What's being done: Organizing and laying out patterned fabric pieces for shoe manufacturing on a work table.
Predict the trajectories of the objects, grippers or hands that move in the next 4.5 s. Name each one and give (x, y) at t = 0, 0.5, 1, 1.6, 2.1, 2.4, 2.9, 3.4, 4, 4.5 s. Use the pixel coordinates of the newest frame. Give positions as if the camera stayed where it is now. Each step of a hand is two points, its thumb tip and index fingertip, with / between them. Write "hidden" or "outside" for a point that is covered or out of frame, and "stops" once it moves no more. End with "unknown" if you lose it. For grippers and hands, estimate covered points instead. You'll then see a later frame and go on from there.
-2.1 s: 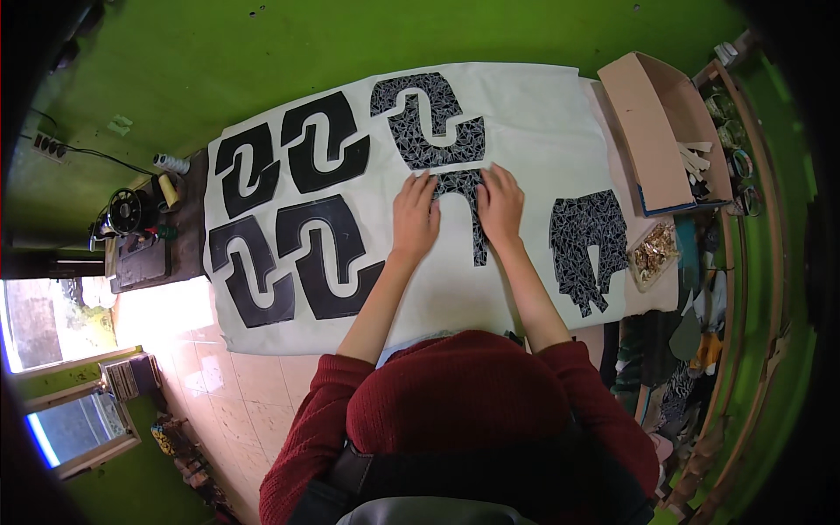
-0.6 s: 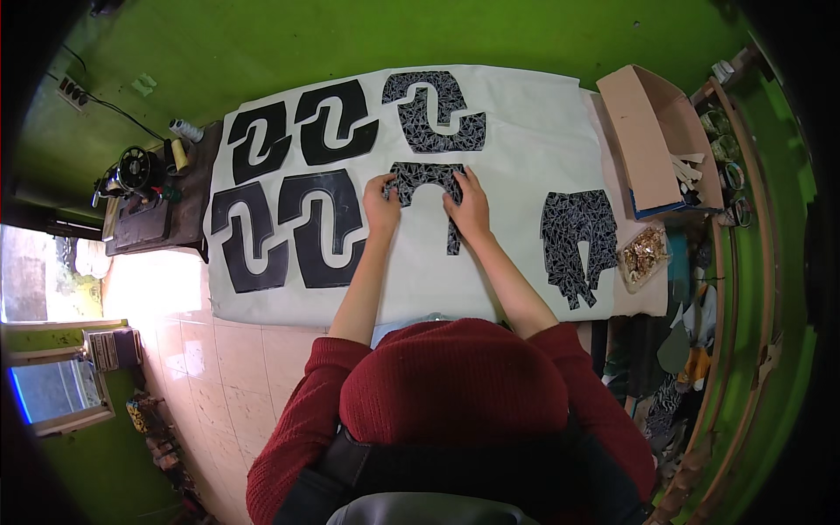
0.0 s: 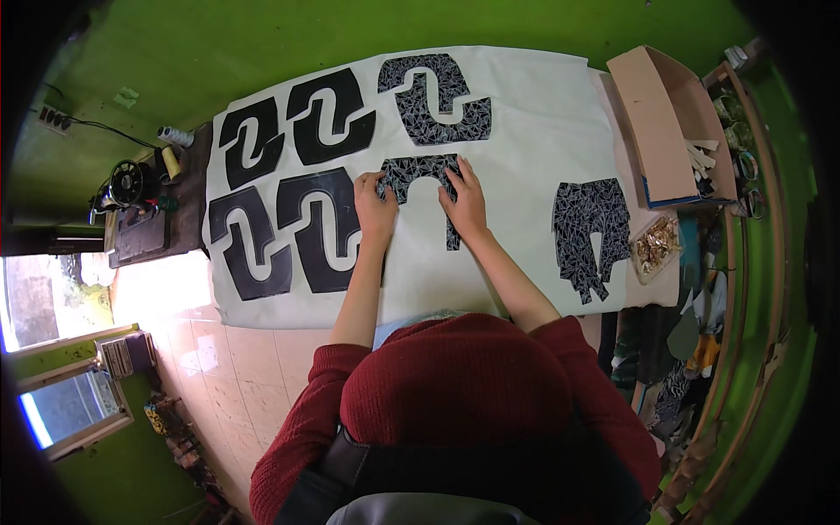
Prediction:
black patterned U-shaped fabric piece: hidden hidden hidden hidden hidden hidden (573, 206) (570, 202) (570, 209) (528, 208)
left hand: (388, 189)/(383, 175) (422, 188)/(416, 162) (423, 185)/(414, 157) (496, 255)/(505, 230) (560, 253)/(571, 218) (557, 250)/(563, 207) (564, 216)/(550, 180) (562, 211)/(555, 193) (572, 203)/(572, 197) (515, 208)/(506, 209)
right hand: (442, 188)/(449, 170) (440, 189)/(447, 163) (440, 181)/(451, 155) (558, 244)/(584, 228) (563, 246)/(586, 223) (567, 242)/(582, 222) (564, 243)/(576, 226) (567, 240)/(576, 225) (572, 240)/(573, 215) (564, 220)/(550, 209)

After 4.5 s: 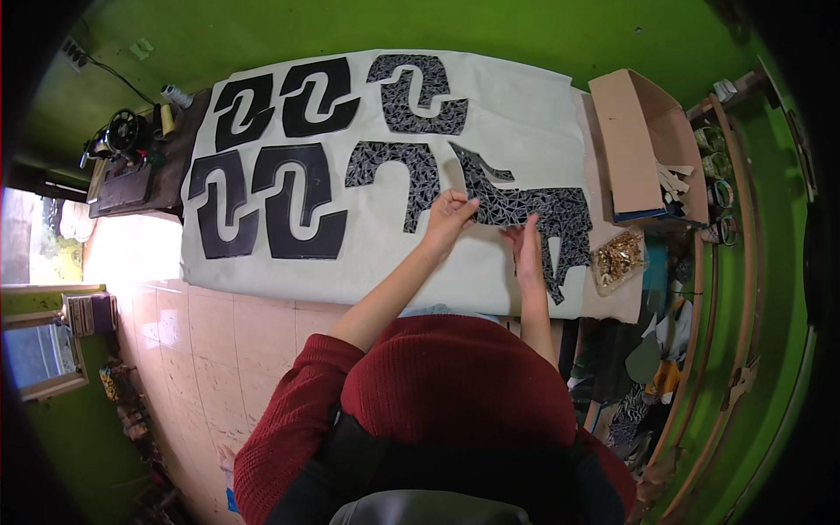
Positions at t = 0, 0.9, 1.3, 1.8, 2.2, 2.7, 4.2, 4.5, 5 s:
black patterned U-shaped fabric piece: (488, 202) (384, 244) (383, 244) (381, 245) (383, 246) (381, 245) (370, 239) (377, 237) (395, 241)
stack of black patterned fabric pieces: (563, 215) (563, 215) (563, 215) (563, 215) (563, 215) (563, 215) (563, 215) (563, 215) (538, 217)
left hand: (475, 200)/(466, 199) (377, 223)/(379, 223) (379, 225)/(368, 207) (376, 231)/(356, 196) stops
right hand: (523, 218)/(512, 209) (454, 232)/(451, 226) (456, 237)/(459, 231) (450, 230)/(456, 233) (451, 229)/(457, 231) (452, 229)/(458, 233) (414, 240)/(446, 215) (433, 238)/(453, 216) (557, 230)/(571, 214)

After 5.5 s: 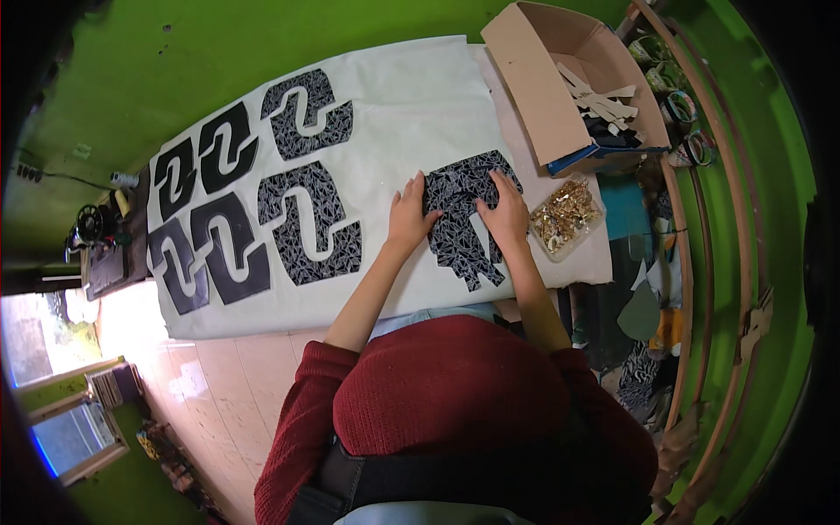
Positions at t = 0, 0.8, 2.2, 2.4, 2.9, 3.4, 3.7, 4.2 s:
black patterned U-shaped fabric piece: (479, 172) (471, 158) (417, 65) (416, 65) (412, 59) stops
black patterned U-shaped fabric piece: hidden hidden hidden hidden hidden hidden (459, 182) (377, 138)
left hand: (440, 213)/(419, 171) (410, 176)/(408, 171) (368, 76)/(362, 72) (366, 77)/(359, 67) (380, 80)/(388, 66) (452, 210)/(451, 177) (458, 203)/(450, 179) (399, 157)/(393, 150)
right hand: (481, 202)/(495, 170) (471, 180)/(493, 146) (428, 66)/(435, 58) (428, 70)/(429, 54) (437, 69)/(432, 58) (481, 207)/(474, 176) (487, 199)/(474, 174) (438, 177)/(448, 153)

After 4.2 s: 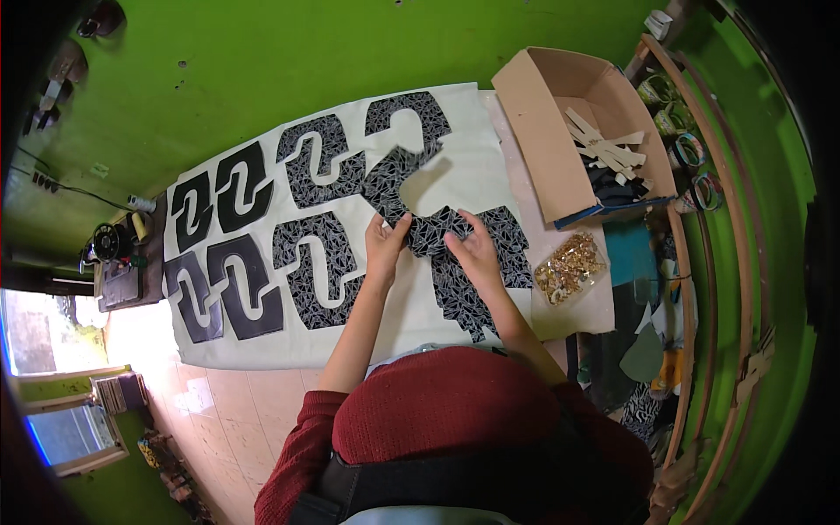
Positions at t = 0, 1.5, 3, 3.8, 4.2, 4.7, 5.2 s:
black patterned U-shaped fabric piece: (387, 197) (408, 174) (407, 167) stops
black patterned U-shaped fabric piece: hidden hidden hidden (461, 251) (461, 275) (400, 240) (383, 207)
left hand: (408, 215)/(403, 206) (402, 159)/(381, 140) (394, 217)/(392, 195) (452, 292)/(432, 252) (453, 284)/(443, 260) (387, 249)/(381, 240) (370, 219)/(364, 210)
right hand: (445, 237)/(456, 211) (458, 155)/(468, 145) (479, 185)/(477, 174) (502, 247)/(503, 227) (516, 263)/(510, 251) (452, 230)/(450, 219) (432, 194)/(440, 182)

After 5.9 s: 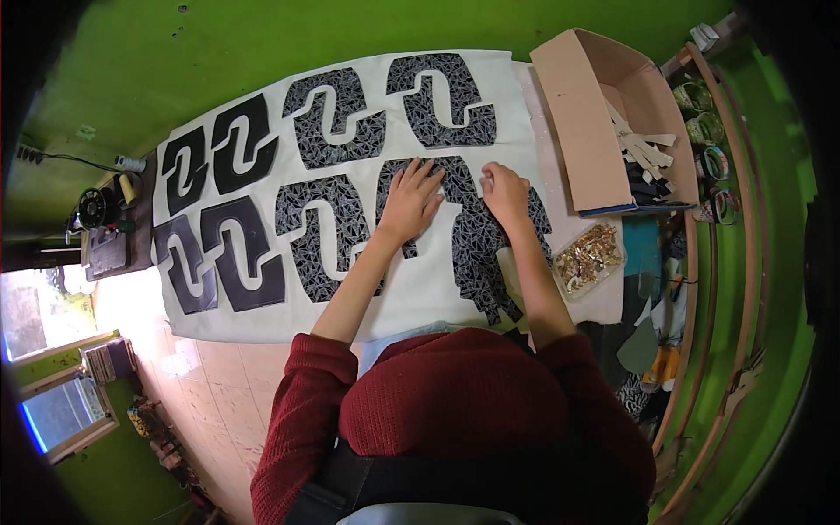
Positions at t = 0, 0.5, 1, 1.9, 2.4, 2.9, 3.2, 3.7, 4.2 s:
stack of black patterned fabric pieces: (479, 234) (484, 231) (481, 244) (470, 253) (476, 233) (477, 241) (471, 241) (571, 232) (591, 240)
left hand: (439, 199)/(442, 172) (443, 200)/(447, 177) (462, 269)/(450, 246) (462, 273)/(446, 249) (461, 254)/(457, 256) (463, 275)/(448, 267) (455, 265)/(445, 252) (548, 244)/(543, 233) (570, 264)/(576, 211)
right hand: (482, 181)/(487, 172) (500, 228)/(496, 202) (501, 244)/(496, 219) (489, 243)/(486, 220) (494, 234)/(499, 216) (499, 244)/(499, 225) (497, 259)/(495, 234) (588, 247)/(603, 217) (612, 249)/(629, 245)

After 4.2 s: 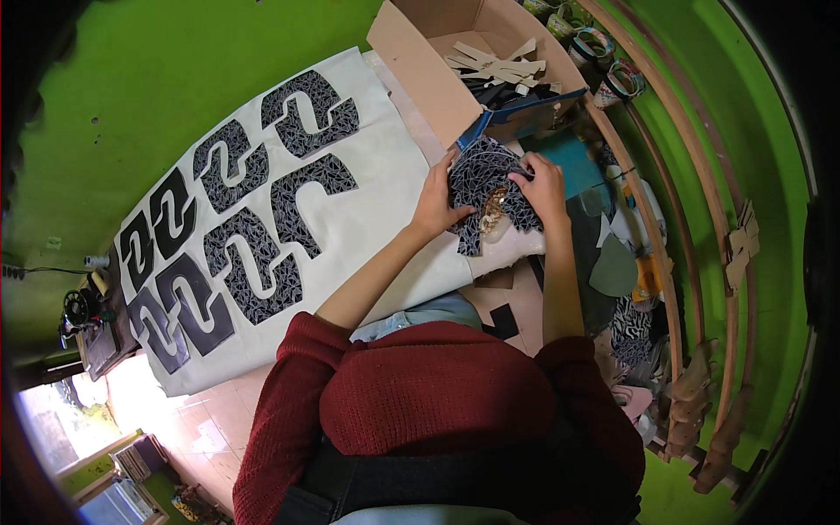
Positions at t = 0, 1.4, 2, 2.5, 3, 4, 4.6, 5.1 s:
black patterned U-shaped fabric piece: (483, 161) (387, 262) (393, 209) (392, 233) (391, 234) (387, 263) stops
left hand: (474, 206)/(453, 152) (332, 277)/(329, 272) (336, 223)/(316, 209) (328, 247)/(318, 238) (336, 261)/(329, 257) (332, 290)/(318, 278) (332, 286)/(313, 275) (324, 273)/(314, 264)
right hand: (515, 174)/(530, 162) (394, 241)/(393, 233) (401, 187)/(406, 174) (400, 209)/(402, 201) (394, 205)/(393, 195) (387, 238)/(387, 222) (391, 238)/(390, 223) (395, 234)/(392, 219)

